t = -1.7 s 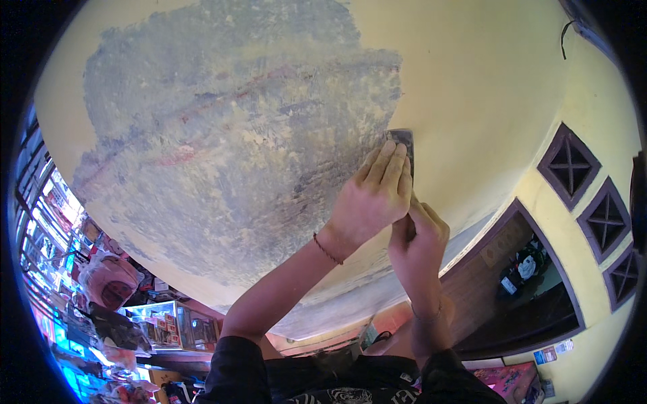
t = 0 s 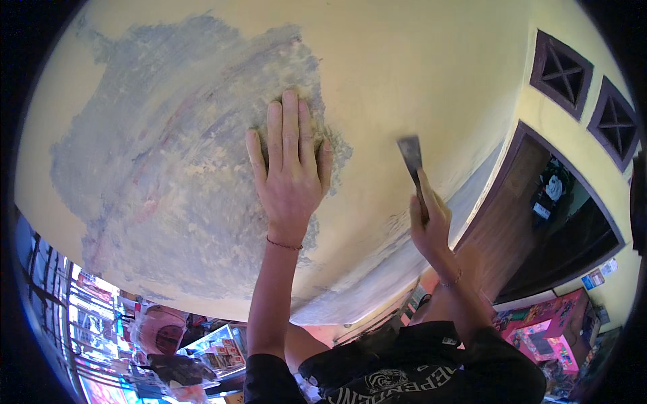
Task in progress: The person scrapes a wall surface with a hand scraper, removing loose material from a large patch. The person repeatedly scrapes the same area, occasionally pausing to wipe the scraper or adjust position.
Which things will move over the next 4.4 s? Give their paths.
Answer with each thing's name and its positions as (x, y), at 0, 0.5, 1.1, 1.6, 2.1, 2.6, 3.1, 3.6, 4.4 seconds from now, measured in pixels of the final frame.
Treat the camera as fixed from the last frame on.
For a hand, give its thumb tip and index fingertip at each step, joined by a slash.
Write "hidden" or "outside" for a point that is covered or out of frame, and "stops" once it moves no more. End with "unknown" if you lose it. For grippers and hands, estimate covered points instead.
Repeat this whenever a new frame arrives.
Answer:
metal scraper with wooden handle: (417, 178) (420, 240) (418, 248) (408, 251) (401, 252) (436, 203) (376, 183) (377, 172) (376, 168)
left hand: (326, 136)/(303, 98) (361, 146)/(357, 109) (332, 144)/(324, 113) (330, 148)/(321, 116) (313, 150)/(278, 115) (367, 205)/(374, 182) (360, 173)/(375, 154) (360, 163)/(368, 140) (358, 156)/(365, 132)
right hand: (414, 197)/(420, 168) (417, 253)/(419, 245) (416, 256)/(420, 246) (406, 259)/(410, 252) (400, 261)/(404, 253) (428, 223)/(440, 201) (377, 203)/(381, 173) (380, 193)/(376, 165) (379, 187)/(372, 159)

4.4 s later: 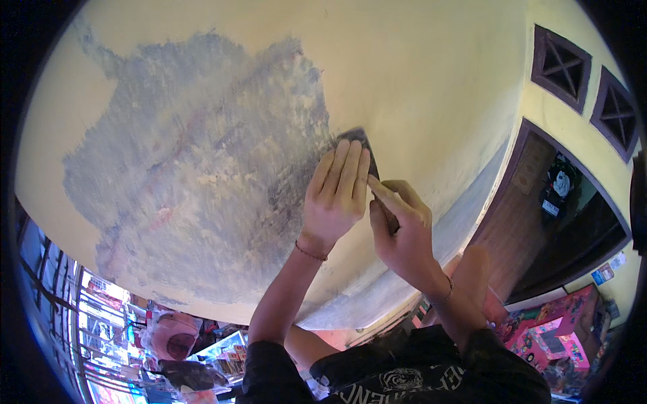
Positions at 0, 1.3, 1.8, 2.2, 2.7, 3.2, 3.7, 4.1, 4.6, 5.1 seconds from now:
metal scraper with wooden handle: (372, 182) (366, 162) (371, 156) (371, 151) (370, 155) (372, 154) (367, 145) (374, 157) (375, 156) (381, 161)
left hand: (355, 170)/(362, 146) (349, 151)/(355, 127) (351, 148)/(357, 124) (353, 145)/(358, 122) (354, 146)/(358, 124) (355, 145)/(358, 123) (353, 142)/(356, 120) (354, 143)/(358, 123) (357, 138)/(359, 117) (389, 142)/(376, 115)
right hand: (375, 200)/(368, 174) (371, 188)/(362, 159) (374, 180)/(364, 154) (376, 177)/(366, 150) (374, 183)/(365, 156) (375, 180)/(367, 155) (373, 172)/(361, 143) (379, 177)/(368, 151) (378, 177)/(367, 152) (386, 193)/(386, 163)

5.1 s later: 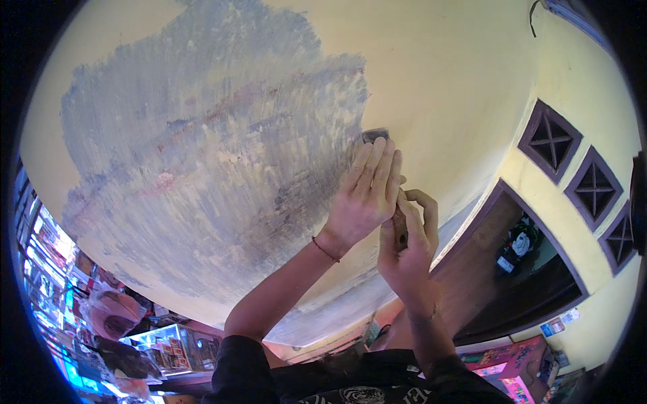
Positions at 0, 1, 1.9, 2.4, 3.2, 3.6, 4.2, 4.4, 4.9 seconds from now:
metal scraper with wooden handle: (390, 189) (396, 177) (399, 186) (399, 181) (399, 182) (397, 173) (400, 173) (399, 163) (410, 176)
left hand: (398, 174)/(396, 148) (401, 166)/(398, 142) (398, 162)/(397, 141) (399, 165)/(396, 142) (397, 162)/(395, 139) (399, 160)/(398, 138) (396, 154)/(397, 131) (396, 157)/(397, 132) (366, 134)/(368, 98)
right hand: (388, 218)/(397, 193) (392, 208)/(399, 185) (393, 204)/(400, 183) (394, 202)/(400, 180) (390, 202)/(398, 178) (393, 201)/(399, 179) (392, 192)/(399, 167) (393, 192)/(400, 168) (408, 201)/(414, 179)

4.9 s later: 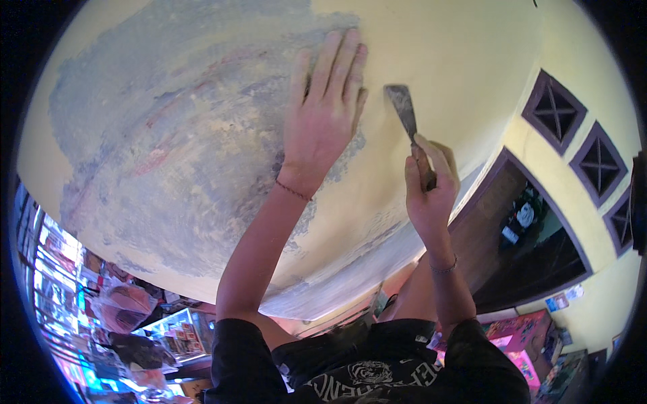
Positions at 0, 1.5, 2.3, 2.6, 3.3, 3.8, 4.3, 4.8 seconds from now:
metal scraper with wooden handle: (412, 137) (382, 253) (387, 249) (387, 248) (381, 253) (386, 251) (369, 253) (385, 245)
left hand: (364, 95)/(364, 58) (283, 265)/(271, 249) (307, 286)/(298, 272) (289, 294)/(296, 290) (235, 314)/(240, 307) (222, 287)/(232, 280) (280, 253)/(251, 245) (257, 253)/(229, 250)
right hand: (412, 164)/(417, 141) (382, 262)/(383, 254) (388, 258)/(390, 250) (389, 258)/(391, 249) (384, 266)/(386, 255) (392, 266)/(394, 254) (375, 268)/(377, 254) (390, 262)/(394, 248)

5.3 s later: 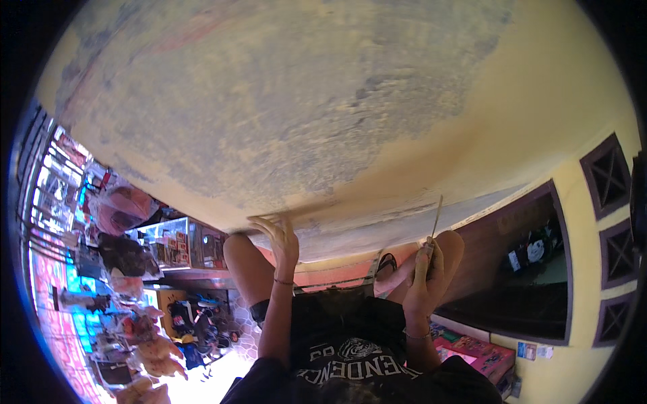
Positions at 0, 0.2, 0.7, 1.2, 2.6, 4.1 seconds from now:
metal scraper with wooden handle: (433, 236) (417, 236) (458, 182) (465, 150) (415, 186) (411, 185)
left hand: (288, 216)/(257, 209) (338, 238)/(332, 215) (380, 225)/(385, 191) (397, 217)/(404, 177) (420, 188)/(433, 155) (409, 196)/(422, 169)
right hand: (421, 255)/(426, 241) (404, 257)/(417, 239) (432, 216)/(458, 192) (443, 169)/(466, 144) (411, 208)/(416, 194) (409, 211)/(410, 201)

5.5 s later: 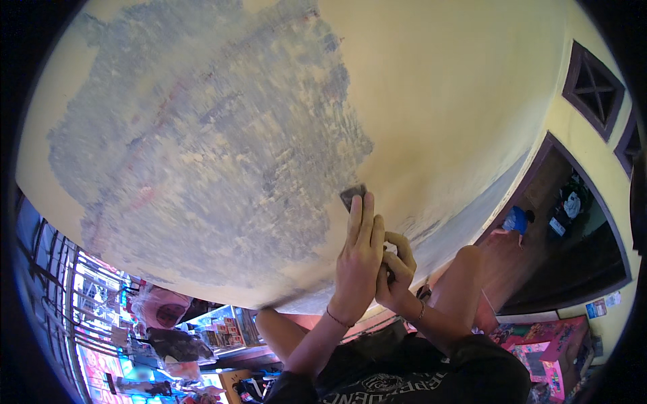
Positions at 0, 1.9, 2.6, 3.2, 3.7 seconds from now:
metal scraper with wooden handle: (372, 233) (361, 244) (367, 220) (368, 220) (372, 224)
left hand: (375, 243)/(377, 214) (362, 252)/(364, 217) (370, 233)/(375, 197) stops
right hand: (380, 257)/(374, 250) (369, 269)/(363, 263) (377, 249)/(371, 242) stops

